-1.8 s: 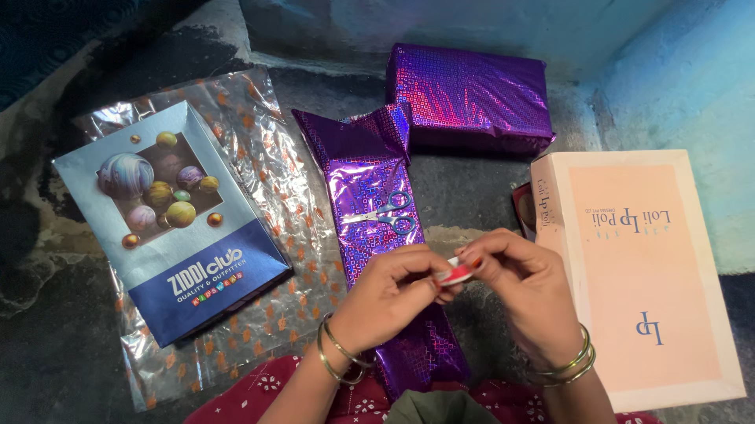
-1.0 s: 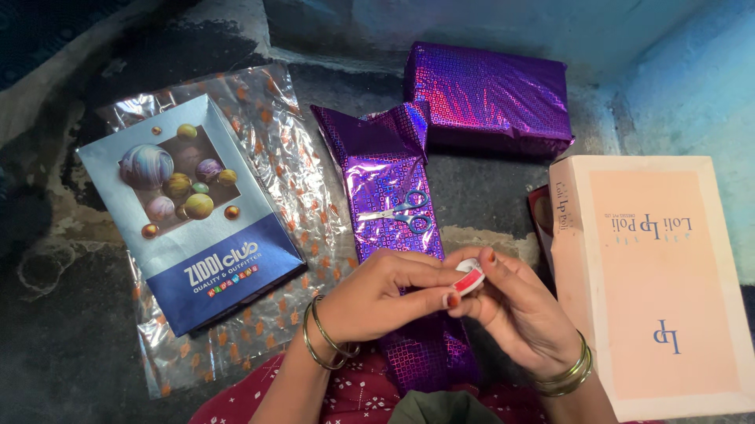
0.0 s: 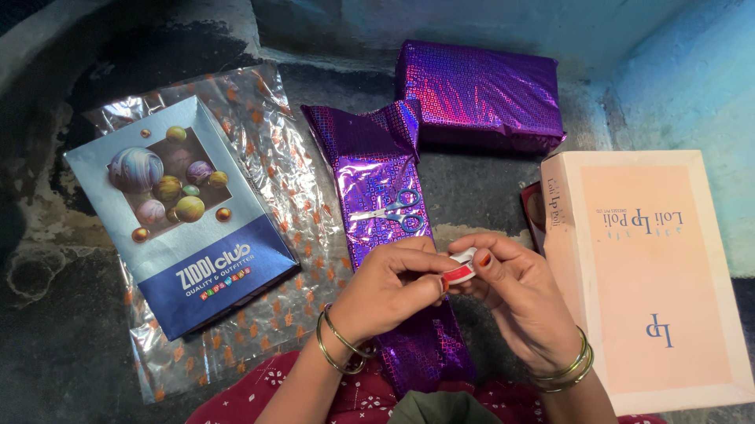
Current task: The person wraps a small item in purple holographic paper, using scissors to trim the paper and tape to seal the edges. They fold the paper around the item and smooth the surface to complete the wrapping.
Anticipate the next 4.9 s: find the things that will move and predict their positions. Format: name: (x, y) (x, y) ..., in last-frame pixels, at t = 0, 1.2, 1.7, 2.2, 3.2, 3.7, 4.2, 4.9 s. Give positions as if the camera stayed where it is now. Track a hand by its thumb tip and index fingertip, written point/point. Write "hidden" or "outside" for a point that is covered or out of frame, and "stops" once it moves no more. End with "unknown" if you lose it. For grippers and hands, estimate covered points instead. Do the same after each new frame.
small red and white tape roll: (459, 267) (492, 267) (493, 295) (471, 287) stops
left hand: (439, 283)/(462, 273) (472, 285)/(483, 256) (474, 312)/(500, 307) (458, 290)/(473, 299) (452, 298)/(477, 304) (458, 297)/(477, 302) (449, 295)/(475, 297) (450, 293)/(476, 297)
right hand: (484, 255)/(456, 248) (509, 276)/(505, 244) (527, 284)/(488, 262) (488, 278)/(477, 280) (495, 272)/(476, 277) (495, 270)/(477, 276) (494, 268)/(478, 274) (490, 270)/(473, 277)

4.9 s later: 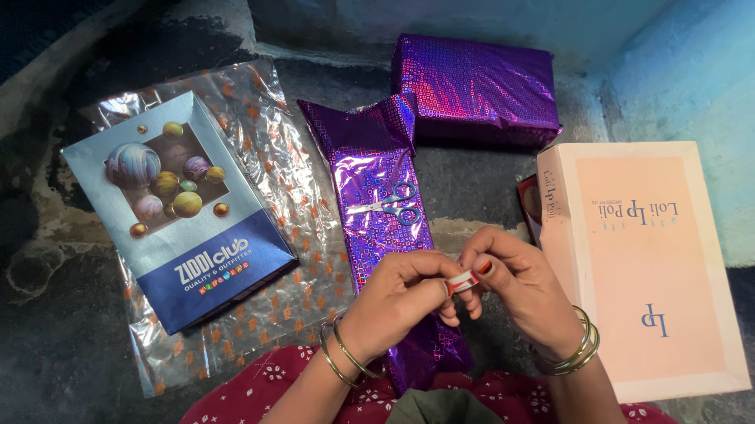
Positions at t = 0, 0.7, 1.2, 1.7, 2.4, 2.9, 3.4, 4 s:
small red and white tape roll: (464, 279) (466, 276) (458, 277) (483, 262) (464, 270) (458, 269) (479, 264) (473, 273)
left hand: (445, 285)/(470, 289) (433, 276)/(473, 275) (438, 277)/(463, 280) (437, 269)/(450, 244) (444, 273)/(472, 269) (446, 269)/(469, 266) (449, 274)/(462, 257) (454, 276)/(448, 263)
right hand: (484, 262)/(467, 270) (493, 254)/(469, 264) (477, 260)/(465, 270) (519, 242)/(483, 252) (489, 252)/(478, 258) (482, 250)/(472, 256) (505, 233)/(479, 256) (483, 236)/(471, 273)

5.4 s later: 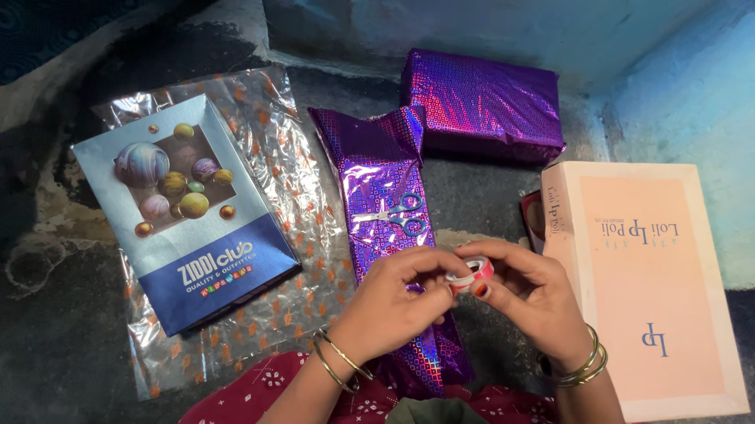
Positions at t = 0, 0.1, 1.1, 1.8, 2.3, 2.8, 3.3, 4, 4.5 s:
small red and white tape roll: (470, 273) (471, 274) (489, 257) (466, 265) (470, 258) (509, 218) (501, 220) stops
left hand: (450, 288)/(465, 276) (448, 288)/(465, 279) (455, 270)/(459, 249) (435, 275)/(433, 269) (419, 260)/(430, 261) (428, 271)/(434, 269) (437, 263)/(444, 243) (432, 278)/(424, 274) (462, 281)/(467, 263)
right hand: (478, 290)/(466, 252) (478, 288)/(466, 252) (499, 278)/(492, 249) (477, 285)/(470, 263) (508, 253)/(475, 256) (542, 224)/(503, 217) (535, 228)/(495, 219) stops

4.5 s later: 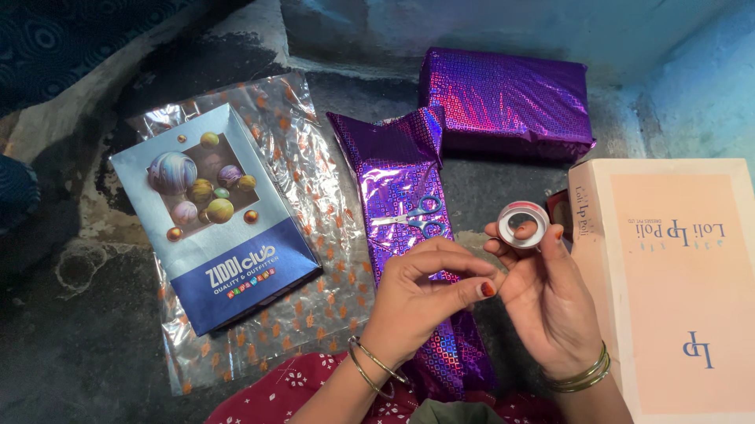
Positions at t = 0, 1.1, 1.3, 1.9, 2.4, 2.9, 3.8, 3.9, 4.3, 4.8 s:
small red and white tape roll: (523, 225) (521, 225) (521, 225) (521, 224) (520, 224) (519, 224) (534, 266) (535, 268) (535, 275) (532, 281)
left hand: (484, 288)/(489, 269) (477, 276)/(491, 263) (472, 276)/(492, 262) (457, 277)/(489, 261) (450, 283)/(489, 261) (474, 270)/(479, 259) (491, 291)/(485, 267) (494, 291)/(486, 266) (496, 293)/(483, 269) (489, 284)/(479, 263)
right hand: (561, 231)/(519, 224) (559, 231)/(518, 224) (558, 230)/(517, 225) (558, 231)/(518, 226) (558, 230)/(518, 227) (556, 232)/(519, 225) (519, 261)/(503, 261) (517, 266)/(501, 265) (499, 277)/(497, 277) (496, 281)/(491, 281)

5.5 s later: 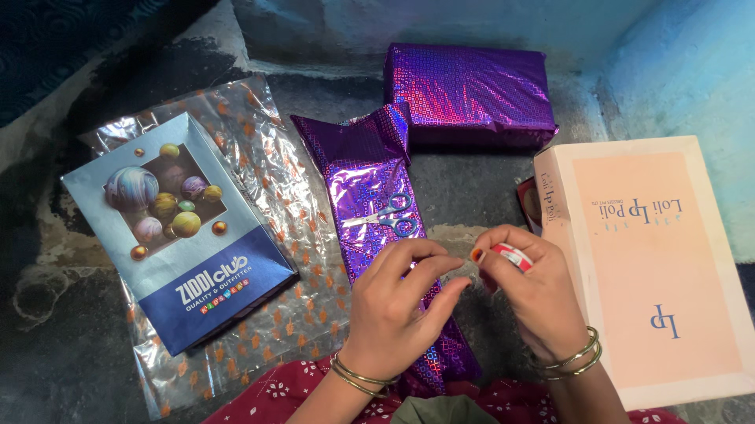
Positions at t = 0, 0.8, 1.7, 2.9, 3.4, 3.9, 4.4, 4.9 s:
small red and white tape roll: (512, 258) hidden (499, 238) (496, 262) (510, 245) (501, 245) (488, 261) (495, 263)
left hand: (464, 282)/(453, 264) (461, 284)/(449, 268) (450, 272)/(444, 258) (436, 263)/(434, 225) (446, 280)/(441, 261) (444, 271)/(429, 269) (472, 300)/(433, 282) (450, 276)/(451, 265)
right hand: (483, 256)/(477, 254) (466, 243)/(474, 242) (471, 237)/(466, 232) (507, 226)/(457, 252) (528, 216)/(471, 210) (524, 226)/(472, 206) (506, 246)/(473, 216) (514, 245)/(487, 221)

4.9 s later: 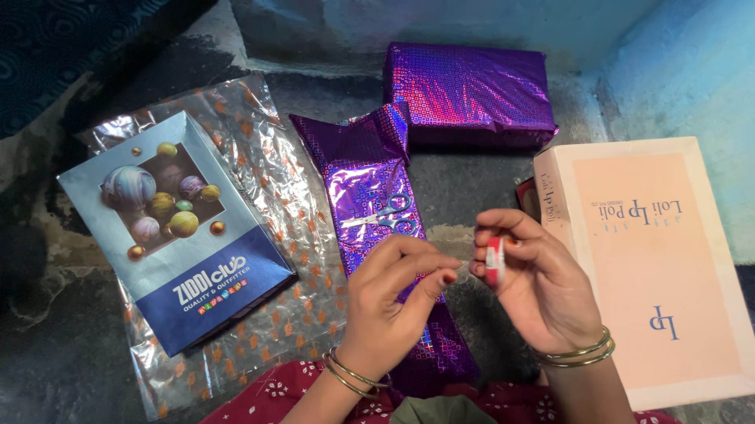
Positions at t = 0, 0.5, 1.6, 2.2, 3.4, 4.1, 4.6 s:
small red and white tape roll: (494, 261) (502, 261) (505, 267) hidden (465, 269) (457, 280) (456, 288)
left hand: (450, 275)/(450, 263) (454, 286)/(433, 286) (441, 275)/(447, 240) (422, 251)/(420, 225) (449, 289)/(448, 249) (445, 294)/(443, 263) (439, 304)/(452, 307)
right hand: (514, 243)/(487, 219) (521, 242)/(498, 223) (478, 264)/(471, 253) (476, 235)/(478, 229) (477, 296)/(465, 243) (484, 291)/(456, 259) (477, 291)/(452, 268)

